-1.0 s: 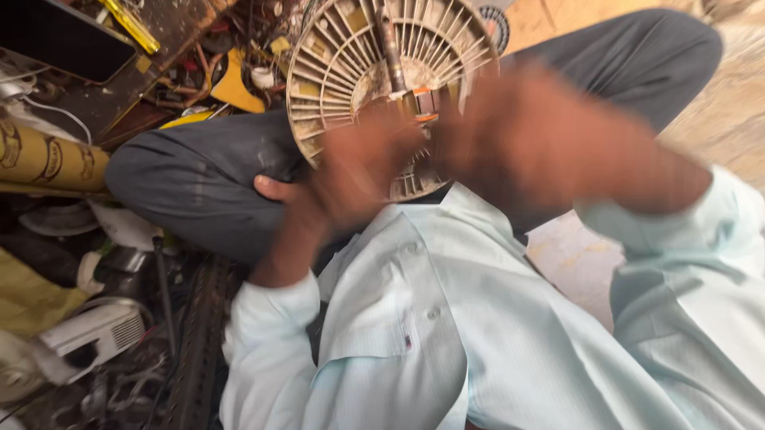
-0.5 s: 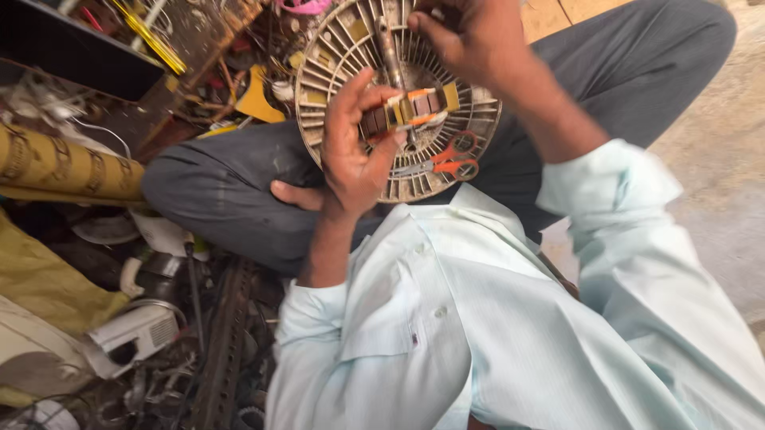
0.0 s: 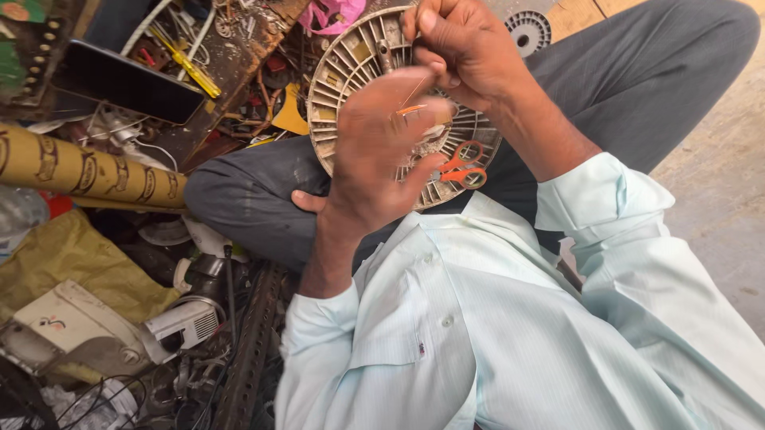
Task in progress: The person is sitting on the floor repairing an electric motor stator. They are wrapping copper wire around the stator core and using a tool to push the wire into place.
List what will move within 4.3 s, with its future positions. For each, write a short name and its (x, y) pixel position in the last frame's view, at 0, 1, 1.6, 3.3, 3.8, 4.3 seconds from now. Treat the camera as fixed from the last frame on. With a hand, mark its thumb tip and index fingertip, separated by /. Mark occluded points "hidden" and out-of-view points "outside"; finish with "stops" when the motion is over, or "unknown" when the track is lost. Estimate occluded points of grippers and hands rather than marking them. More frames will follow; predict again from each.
thin copper wire: (414, 81) (414, 105) (431, 70) hidden hidden hidden
left hand: (432, 158)/(425, 116) (410, 138)/(402, 130) (420, 78)/(407, 76) (414, 54)/(397, 48) (402, 123)/(383, 82) (411, 127)/(398, 125)
right hand: (426, 22)/(421, 39) (431, 106)/(423, 107) (448, 80)/(446, 69) unknown

